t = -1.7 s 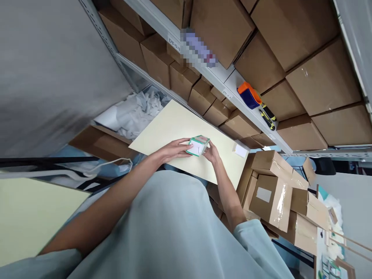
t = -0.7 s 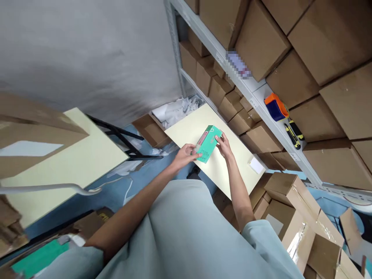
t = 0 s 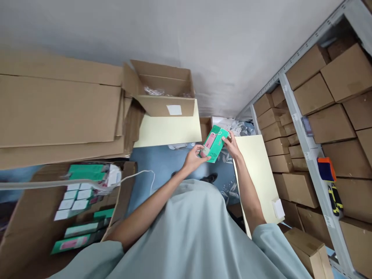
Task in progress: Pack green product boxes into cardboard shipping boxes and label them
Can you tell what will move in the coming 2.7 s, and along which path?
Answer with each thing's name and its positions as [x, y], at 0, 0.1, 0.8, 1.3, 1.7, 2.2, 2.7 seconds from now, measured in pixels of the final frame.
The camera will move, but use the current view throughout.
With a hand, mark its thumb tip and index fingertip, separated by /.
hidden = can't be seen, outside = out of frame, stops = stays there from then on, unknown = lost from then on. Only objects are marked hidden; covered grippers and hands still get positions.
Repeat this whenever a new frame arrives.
green product box: [214, 143] [206, 140] [243, 145] [255, 141] stops
left hand: [210, 157]/[205, 149] [200, 156]/[197, 147] [236, 150]/[236, 140] [249, 145]/[249, 139] [247, 143]/[248, 137] [227, 116]/[223, 109] [115, 123]/[88, 119]
right hand: [222, 137]/[225, 132] [212, 136]/[215, 130] [252, 145]/[255, 144] [263, 138]/[265, 140] [259, 139]/[261, 139] [246, 120]/[251, 115] [156, 116]/[153, 85]

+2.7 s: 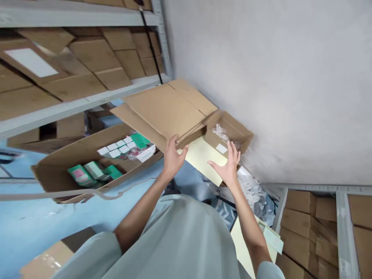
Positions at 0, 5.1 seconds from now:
left hand: [186, 146]/[178, 135] [157, 117]/[160, 115]
right hand: [210, 159]/[227, 141] [243, 159]/[240, 165]

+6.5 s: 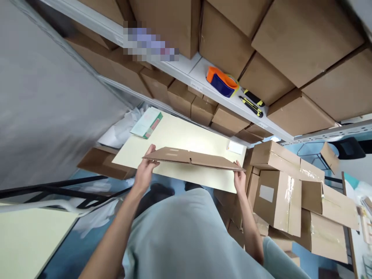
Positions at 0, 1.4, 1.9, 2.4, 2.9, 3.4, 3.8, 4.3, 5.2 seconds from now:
small brown cardboard shipping box: [193, 159] [189, 154] [195, 165] [196, 168] [193, 169] [195, 165] [200, 152] [197, 153] [187, 153]
left hand: [160, 161]/[155, 145] [163, 141]/[163, 139] [177, 160]/[176, 153] [178, 155]/[174, 143] [178, 161]/[174, 155] [177, 154]/[172, 142] [184, 141]/[180, 129] [183, 141]/[183, 132] [205, 102]/[209, 93]
right hand: [235, 168]/[235, 161] [214, 172]/[211, 163] [209, 177]/[209, 174] [211, 183]/[213, 170] [214, 175]/[216, 168] [220, 167]/[218, 164] [224, 157]/[223, 154] [222, 157]/[221, 155] [222, 88]/[224, 83]

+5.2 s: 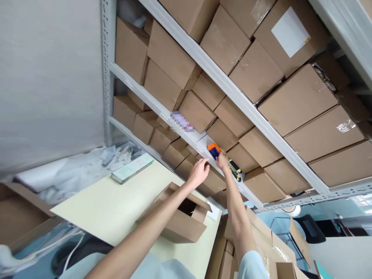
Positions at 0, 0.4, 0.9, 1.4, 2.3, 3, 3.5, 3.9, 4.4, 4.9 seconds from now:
orange and blue tape dispenser: [214, 151] [212, 183] [210, 204] [200, 220] [198, 247] [170, 259] [198, 234] [215, 219] [213, 233] [214, 244]
left hand: [207, 165]/[211, 160] [202, 192]/[203, 191] [195, 214]/[198, 213] [183, 231]/[193, 218] [175, 259]/[190, 256] [161, 238]/[167, 230] [156, 210]/[155, 205] [143, 201]/[139, 199] [166, 209]/[164, 208] [170, 222]/[170, 215]
right hand: [218, 157]/[219, 154] [208, 193]/[207, 187] [200, 215]/[197, 205] [203, 232]/[198, 234] [201, 250]/[199, 259] outside/[174, 269] unknown

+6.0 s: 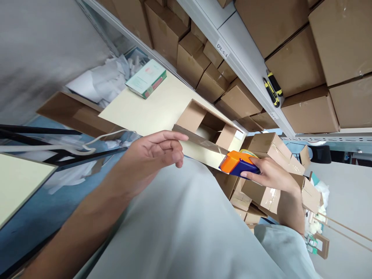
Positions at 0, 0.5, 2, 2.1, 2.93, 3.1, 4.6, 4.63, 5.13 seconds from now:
small brown cardboard shipping box: [206, 130] [206, 130] [206, 130] [206, 130] [206, 130] [206, 130] [206, 130] [211, 127] [212, 123]
orange and blue tape dispenser: [239, 164] [239, 163] [240, 160] [240, 159] [242, 159] [242, 160] [246, 155] stops
left hand: [191, 150]/[187, 141] [190, 155]/[185, 143] [195, 130]/[199, 130] [196, 128]/[201, 120] [213, 121]/[213, 117] [206, 124]/[205, 119] [208, 132]/[215, 111] [208, 131]/[216, 110] [204, 129]/[215, 105]
right hand: [239, 172]/[253, 174] [238, 172]/[252, 174] [240, 169]/[250, 169] [240, 168]/[250, 169] [242, 167]/[253, 169] [242, 167]/[253, 169] [240, 164]/[251, 167] [240, 164]/[251, 167] [241, 162]/[251, 164]

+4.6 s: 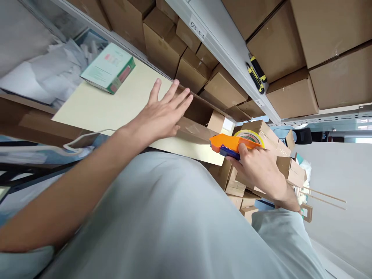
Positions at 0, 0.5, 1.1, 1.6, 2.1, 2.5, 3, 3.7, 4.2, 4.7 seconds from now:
small brown cardboard shipping box: [196, 120] [197, 115] [191, 120] [192, 120] [192, 119] [191, 119] [183, 118] [178, 117] stops
orange and blue tape dispenser: [235, 145] [236, 143] [227, 121] [234, 92] [250, 87] [250, 98] [227, 74] [195, 79] [193, 92] [187, 91]
left hand: [193, 124]/[198, 101] [188, 123]/[196, 96] [182, 120]/[191, 112] [180, 125]/[190, 114] [180, 124]/[190, 111] [178, 123]/[192, 112] [178, 116]/[186, 121] [167, 105]/[176, 111] [147, 94]/[174, 113] [141, 100]/[152, 116]
right hand: [230, 155]/[241, 156] [231, 153]/[241, 153] [224, 131]/[233, 127] [231, 97]/[245, 92] [255, 96]/[264, 91] [255, 102]/[269, 99] unknown

